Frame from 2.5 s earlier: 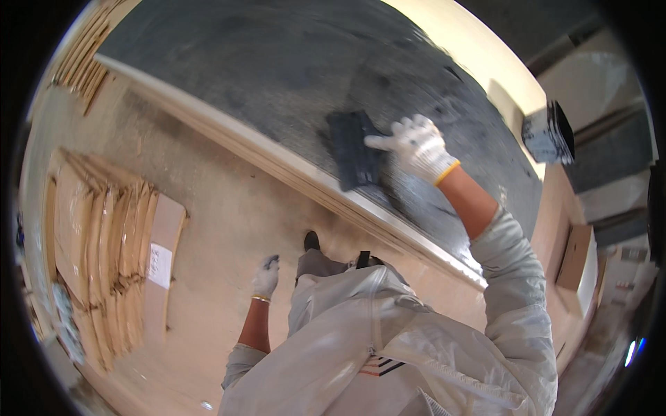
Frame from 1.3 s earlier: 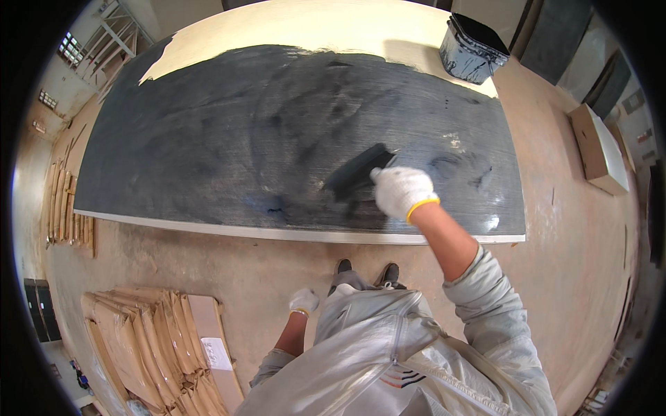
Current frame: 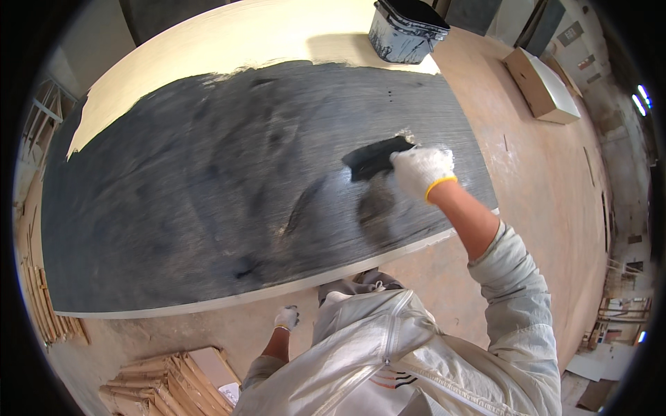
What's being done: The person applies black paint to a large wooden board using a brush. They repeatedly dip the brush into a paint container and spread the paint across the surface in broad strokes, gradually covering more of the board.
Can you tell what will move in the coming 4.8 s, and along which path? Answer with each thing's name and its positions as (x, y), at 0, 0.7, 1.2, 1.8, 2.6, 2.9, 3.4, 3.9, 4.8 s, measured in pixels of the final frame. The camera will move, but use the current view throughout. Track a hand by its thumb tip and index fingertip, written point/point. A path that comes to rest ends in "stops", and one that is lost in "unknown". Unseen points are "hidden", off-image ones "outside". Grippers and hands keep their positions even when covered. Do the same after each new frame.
wide black paintbrush: (382, 158) (407, 138) (421, 150) (428, 174) (460, 181) (462, 154) (434, 123) (434, 48) outside
square bucket of black paint: (407, 29) (407, 29) (407, 29) (407, 29) (407, 29) (407, 29) (407, 29) (407, 29) (373, 15)
left hand: (295, 306)/(298, 306) (292, 308)/(294, 308) (294, 307)/(297, 307) (306, 304)/(307, 303) (404, 284)/(404, 286) (449, 249)/(446, 252) (457, 242)/(455, 242) (466, 101)/(452, 103) (411, 18)/(395, 26)
right hand: (399, 174)/(397, 171) (438, 144)/(434, 143) (453, 156)/(450, 154) (457, 184)/(445, 175) (481, 183)/(465, 176) (483, 156)/(465, 151) (449, 121)/(431, 121) (453, 58)/(438, 46) outside

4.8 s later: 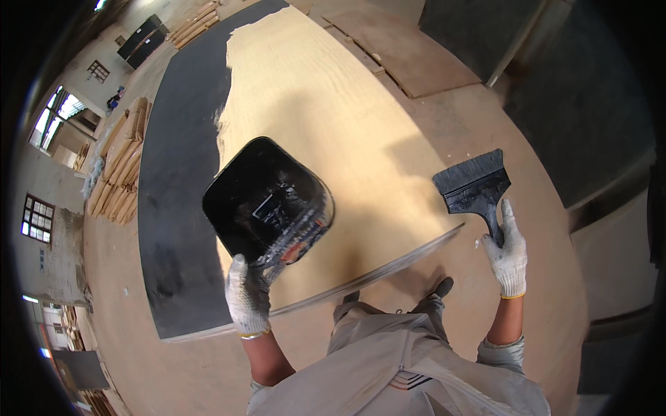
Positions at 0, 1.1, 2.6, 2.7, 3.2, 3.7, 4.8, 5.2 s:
wide black paintbrush: (477, 191) (335, 77) (282, 41) (281, 41) (251, 24) (320, 171) (360, 195) (350, 243)
square bucket of black paint: (268, 208) (328, 119) (284, 42) (283, 44) stops
left hand: (236, 255)/(249, 240) (319, 161)/(320, 168) (271, 59)/(277, 65) (271, 60)/(277, 68) (311, 120)/(303, 134) (413, 250)/(410, 268) (415, 255)/(410, 273) (447, 258)/(435, 264)
right hand: (491, 237)/(507, 201) (373, 61)/(365, 60) (286, 25)/(280, 32) (285, 24)/(280, 31) (270, 7)/(254, 10) (318, 134)/(309, 150) (369, 160)/(355, 174) (352, 211)/(344, 222)

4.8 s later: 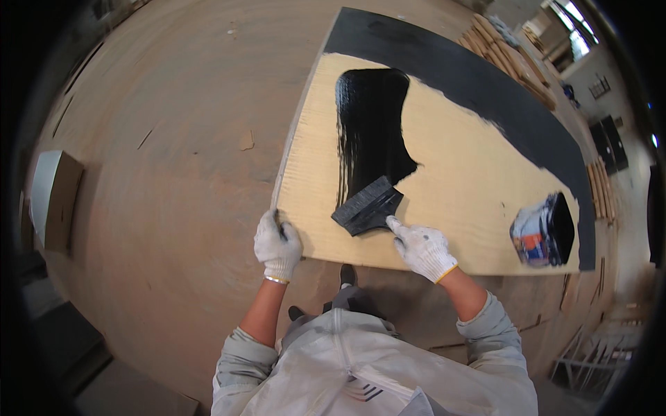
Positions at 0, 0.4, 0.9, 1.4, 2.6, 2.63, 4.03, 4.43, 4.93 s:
wide black paintbrush: (371, 209) (335, 172) (339, 237) (396, 189) (366, 67) (362, 66) (335, 69) (322, 113) (317, 174)
left hand: (285, 225)/(274, 209) (261, 258)/(265, 243) (261, 372)/(259, 372) (239, 305)/(243, 304) (254, 336)/(256, 336) (256, 340)/(258, 339) (273, 362)/(275, 361) (274, 353)/(276, 351) (288, 374)/(290, 372)
right hand: (399, 239)/(393, 217) (361, 190)/(356, 182) (363, 269)/(364, 251) (411, 216)/(413, 201) (387, 78)/(383, 73) (381, 75)/(377, 71) (370, 66)/(347, 61) (364, 108)/(341, 106) (361, 172)/(339, 162)

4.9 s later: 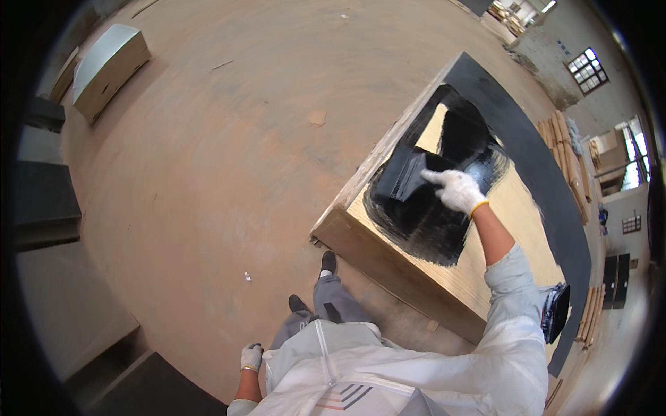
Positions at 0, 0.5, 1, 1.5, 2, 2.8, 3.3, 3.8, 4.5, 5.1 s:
wide black paintbrush: (404, 174) (383, 186) (435, 230) (380, 209) (455, 267) (497, 237) (423, 227) (420, 167) (444, 119) (424, 129)
left hand: (259, 344)/(260, 343) (272, 342)/(272, 340) (259, 340)/(262, 339) (304, 368)/(306, 367) (312, 365)/(314, 364) (266, 312)/(266, 308) (399, 284)/(405, 253) (395, 173)/(402, 164) (427, 109)/(429, 109) (410, 98)/(416, 112)
right hand: (441, 191)/(426, 173) (419, 206)/(403, 187) (472, 237)/(452, 229) (423, 181)/(401, 196) (482, 245)/(468, 255) (519, 260)/(511, 242) (402, 250)/(411, 234) (430, 286)/(434, 265) (416, 338)/(420, 330) (407, 348)/(413, 342)

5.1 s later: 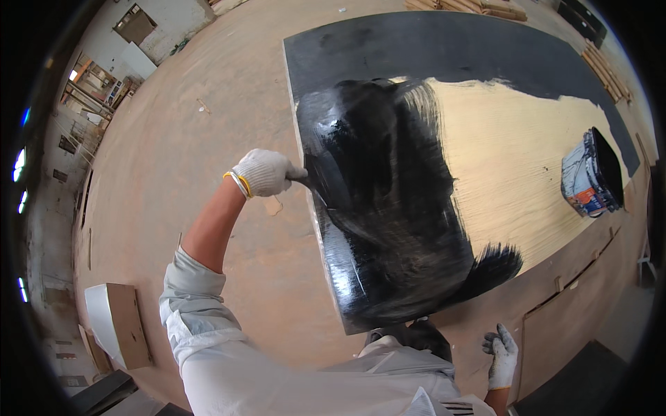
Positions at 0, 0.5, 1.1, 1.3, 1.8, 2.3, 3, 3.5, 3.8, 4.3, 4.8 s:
wide black paintbrush: (325, 180) (298, 120) (301, 116) (308, 130) (335, 174) (360, 138) (362, 172) (406, 88) (387, 90) (419, 87) (434, 106)
left hand: (282, 179)/(302, 175) (261, 122)/(278, 116) (268, 120)/(276, 119) (272, 130)/(282, 129) (298, 188)/(314, 179) (327, 145)/(338, 136) (332, 182)/(336, 171) (393, 94)/(386, 93) (369, 93)/(361, 93) (407, 92)/(401, 90) (423, 111)/(412, 112)
right hand: (497, 340)/(500, 326) (489, 350)/(492, 337) (484, 348)/(488, 335) (478, 352)/(480, 339) (474, 351)/(476, 339) (497, 343)/(499, 330) (545, 324)/(543, 315) (563, 293)/(559, 286) (567, 278)/(562, 273) (579, 272)/(575, 267) (576, 270)/(572, 264)

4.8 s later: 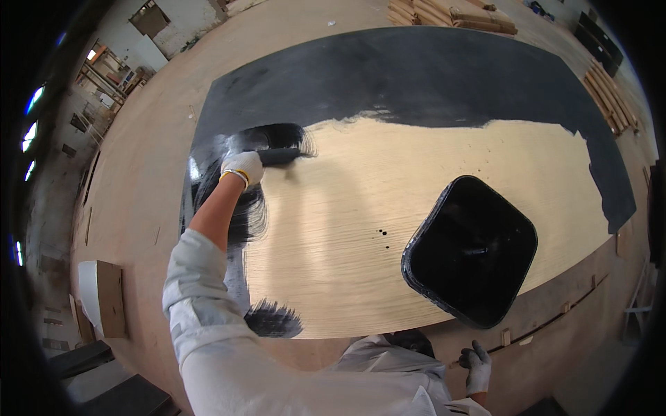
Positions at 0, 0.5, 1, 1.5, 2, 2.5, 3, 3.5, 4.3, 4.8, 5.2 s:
wide black paintbrush: (279, 157) (274, 153) (339, 131) (387, 117) (365, 117) (361, 141) (355, 129) (388, 131) (330, 153) (326, 148) (371, 149)
left hand: (257, 167)/(255, 166) (262, 162)/(258, 162) (328, 143)/(322, 143) (372, 123)/(367, 122) (357, 126)/(346, 122) (347, 152)/(341, 152) (341, 134)/(338, 133) (388, 141)/(379, 125) (313, 160)/(310, 159) (311, 156)/(308, 155) (349, 157)/(344, 157)
right hand: (472, 353)/(475, 342) (468, 342)/(472, 331) (475, 340)/(479, 328) (469, 346)/(472, 336) (471, 349)/(474, 339) (473, 342)/(477, 331) (469, 344)/(472, 332) (465, 348)/(468, 337) (523, 305)/(534, 293) (528, 266)/(540, 255) (528, 266)/(540, 254)

